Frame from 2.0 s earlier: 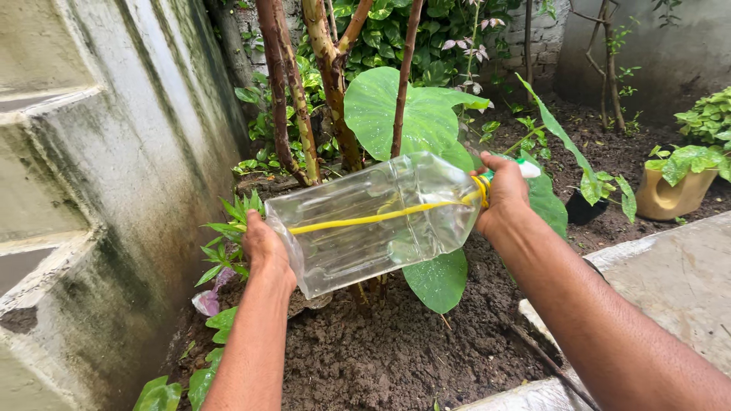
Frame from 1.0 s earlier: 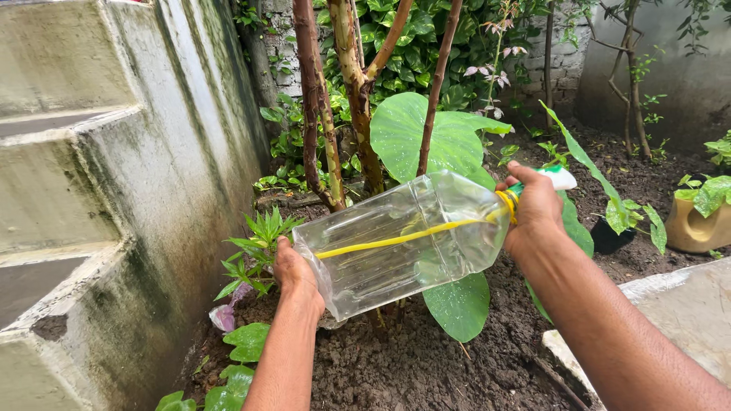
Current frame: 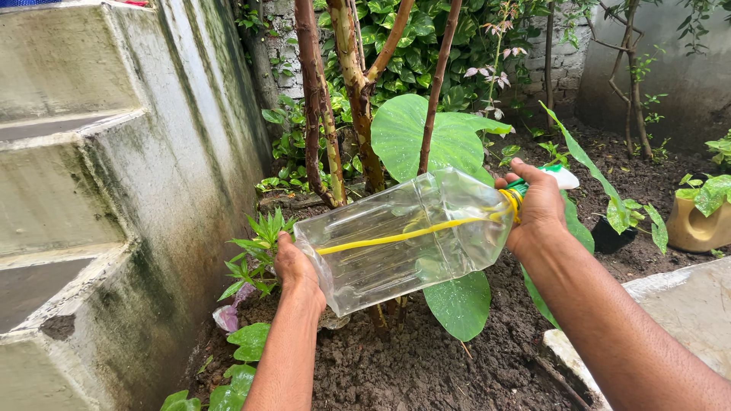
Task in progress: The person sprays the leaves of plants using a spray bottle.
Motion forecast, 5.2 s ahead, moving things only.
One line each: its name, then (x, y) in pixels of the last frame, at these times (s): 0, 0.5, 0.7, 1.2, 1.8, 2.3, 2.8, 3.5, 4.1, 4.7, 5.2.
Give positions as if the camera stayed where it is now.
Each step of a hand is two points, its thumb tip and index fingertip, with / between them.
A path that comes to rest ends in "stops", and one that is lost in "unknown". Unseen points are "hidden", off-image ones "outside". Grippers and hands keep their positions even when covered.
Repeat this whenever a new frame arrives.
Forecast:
clear plastic spray bottle: (413, 234) (422, 232) (429, 228) (463, 225) (483, 228) (474, 227) (475, 222) (473, 224) (481, 226) (565, 243) (609, 245)
left hand: (280, 234)/(311, 234) (286, 233)/(315, 243) (296, 231)/(320, 239) (329, 223)/(352, 232) (350, 225)/(365, 235) (340, 220)/(360, 229) (337, 216)/(362, 230) (337, 216)/(360, 224) (344, 218)/(360, 229) (424, 224)/(452, 239) (470, 219)/(496, 222)
right hand: (516, 161)/(518, 168) (523, 157)/(518, 168) (535, 155)/(538, 162) (586, 138)/(568, 158) (603, 151)/(596, 160) (589, 157)/(587, 167) (593, 151)/(592, 169) (588, 155)/(589, 169) (603, 145)/(599, 161) (692, 185)/(691, 192) outside

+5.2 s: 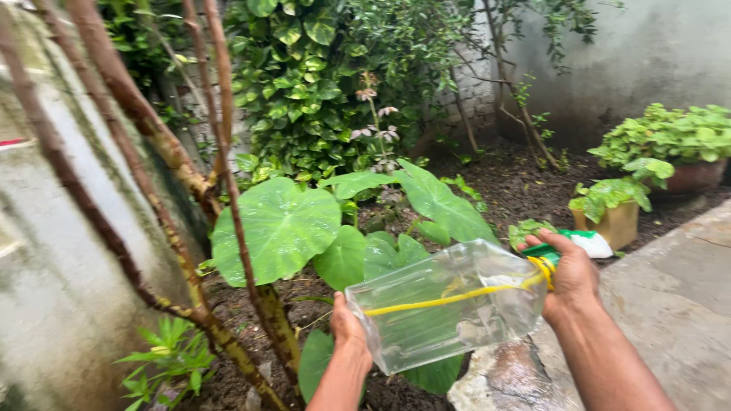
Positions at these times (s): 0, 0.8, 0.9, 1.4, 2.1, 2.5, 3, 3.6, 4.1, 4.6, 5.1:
clear plastic spray bottle: (455, 299) (410, 249) (404, 240) (420, 232) (444, 238) (425, 247) (422, 260) (429, 268) (434, 266) (437, 262) (439, 262)
left hand: (337, 294)/(368, 289) (301, 254)/(327, 267) (299, 251)/(324, 260) (309, 233)/(332, 251) (332, 239)/(358, 241) (325, 249)/(351, 246) (316, 274)/(337, 278) (322, 274)/(349, 282) (328, 261)/(352, 275) (332, 255)/(350, 264) (336, 254)/(358, 262)
right hand: (542, 231)/(541, 233) (493, 181)/(494, 195) (484, 173)/(476, 184) (485, 164)/(479, 170) (517, 180)/(515, 187) (509, 184)/(508, 192) (497, 209)/(493, 217) (504, 220)/(510, 223) (505, 224)/(501, 229) (514, 209)/(511, 217) (517, 212)/(513, 220)

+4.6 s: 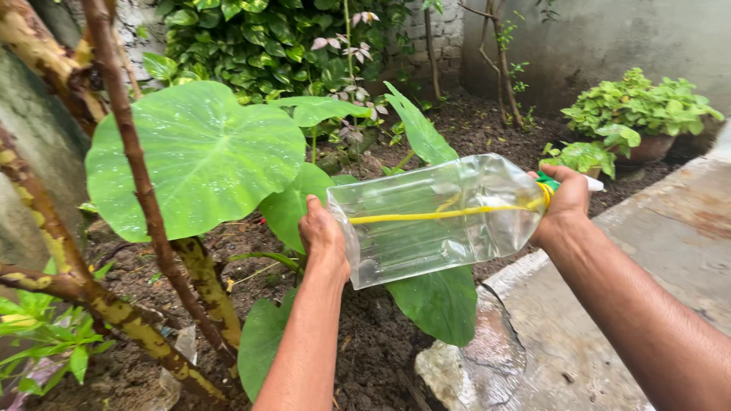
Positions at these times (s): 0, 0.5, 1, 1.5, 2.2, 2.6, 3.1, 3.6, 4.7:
clear plastic spray bottle: (443, 216) (446, 215) (447, 214) (442, 216) (447, 221) (440, 226) (431, 224) (448, 217) (445, 230)
left hand: (307, 197)/(329, 210) (313, 197)/(339, 208) (311, 199)/(331, 211) (309, 209)/(328, 220) (323, 227)/(349, 232) (321, 235)/(345, 238) (318, 237)/(341, 238) (330, 228)/(353, 231) (344, 229)/(366, 231)
right hand: (543, 158)/(536, 168) (548, 162)/(541, 171) (549, 160)/(545, 168) (545, 155)/(542, 165) (547, 153)/(545, 164) (537, 150)/(536, 164) (527, 152)/(528, 159) (543, 144)/(545, 149) (550, 160)/(549, 166)

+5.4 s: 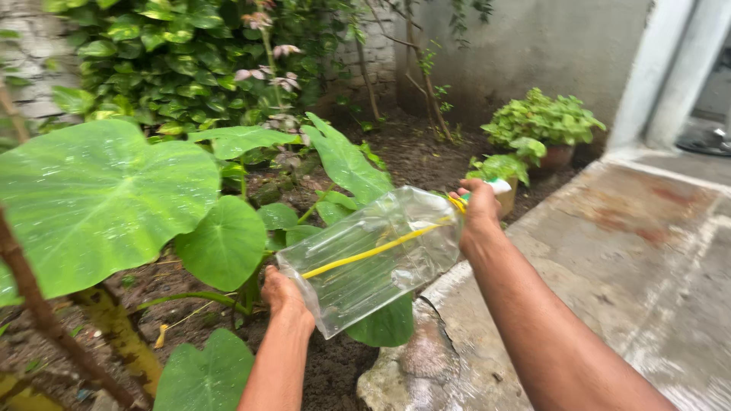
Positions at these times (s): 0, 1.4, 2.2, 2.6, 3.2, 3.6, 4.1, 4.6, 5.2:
clear plastic spray bottle: (377, 251) (415, 218) (410, 224) (395, 226) (372, 224) (376, 222) (380, 222) (385, 222) (384, 228)
left hand: (270, 263)/(295, 262) (285, 239)/(315, 245) (281, 240)/(302, 246) (266, 244)/(291, 248) (239, 241)/(265, 251) (241, 242)/(269, 249) (247, 241)/(274, 247) (251, 243)/(278, 252) (254, 248)/(284, 254)
right hand: (465, 184)/(466, 188) (498, 155)/(503, 154) (490, 154)/(495, 158) (476, 162)/(482, 163) (457, 151)/(456, 157) (459, 146)/(459, 151) (460, 148)/(466, 153) (465, 156)/(467, 164) (463, 155)/(469, 158)

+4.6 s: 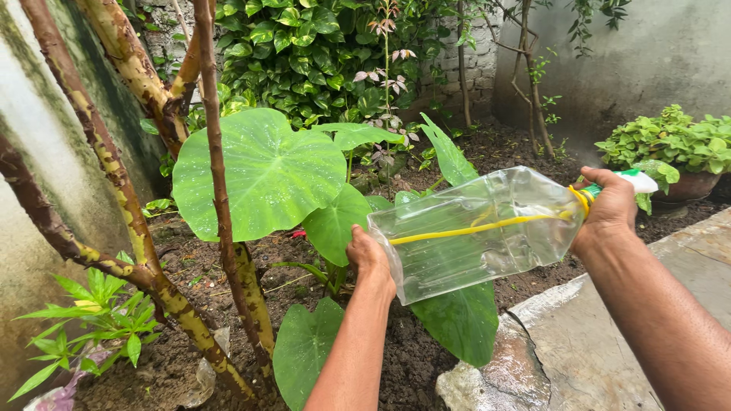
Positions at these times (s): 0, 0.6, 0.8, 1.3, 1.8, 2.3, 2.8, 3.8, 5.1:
clear plastic spray bottle: (484, 227) (482, 233) (482, 234) (488, 234) (506, 228) (507, 233) (500, 235) (485, 240) (476, 240)
left hand: (353, 228)/(375, 239) (355, 232)/(379, 243) (354, 233)/(377, 244) (360, 229)/(382, 241) (370, 221)/(395, 239) (371, 229)/(394, 248) (367, 232)/(391, 245) (368, 233)/(389, 240) (364, 237)/(383, 240)
right hand: (585, 171)/(584, 180) (581, 170)/(586, 174) (580, 175)/(588, 177) (584, 173)/(581, 184) (599, 179)/(591, 189) (587, 177)/(584, 188) (593, 180)/(595, 185) (590, 180)/(589, 184) (583, 181)/(582, 194)

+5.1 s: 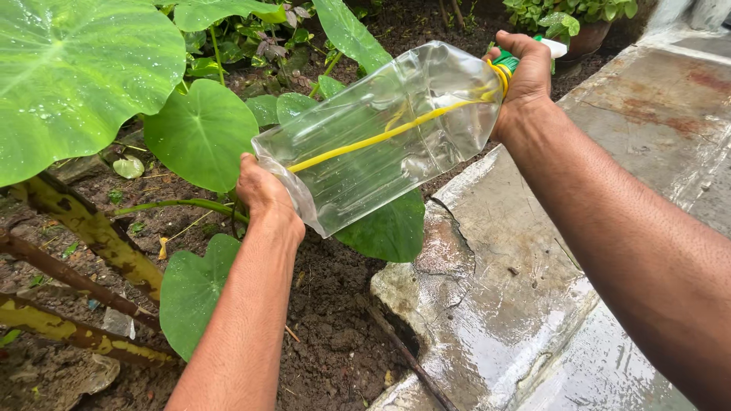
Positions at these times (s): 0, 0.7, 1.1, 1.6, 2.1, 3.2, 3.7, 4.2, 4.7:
clear plastic spray bottle: (386, 135) (406, 134) (406, 129) (404, 121) (397, 114) (423, 115) (429, 110) (416, 115) (378, 126)
left hand: (245, 158)/(274, 158) (255, 158)/(281, 160) (256, 154)/(281, 157) (255, 148)/(283, 151) (246, 149)/(277, 156) (275, 143)/(305, 156) (274, 140)/(306, 150) (262, 145)/(290, 149) (227, 163)/(261, 158)
right hand: (501, 35)/(501, 53) (504, 46)/(494, 57) (490, 45)/(489, 50) (500, 37)/(501, 41) (511, 5)/(518, 13) (540, 19)/(538, 33) outside/(548, 15) (533, 7)/(530, 25) (491, 11)/(497, 32)

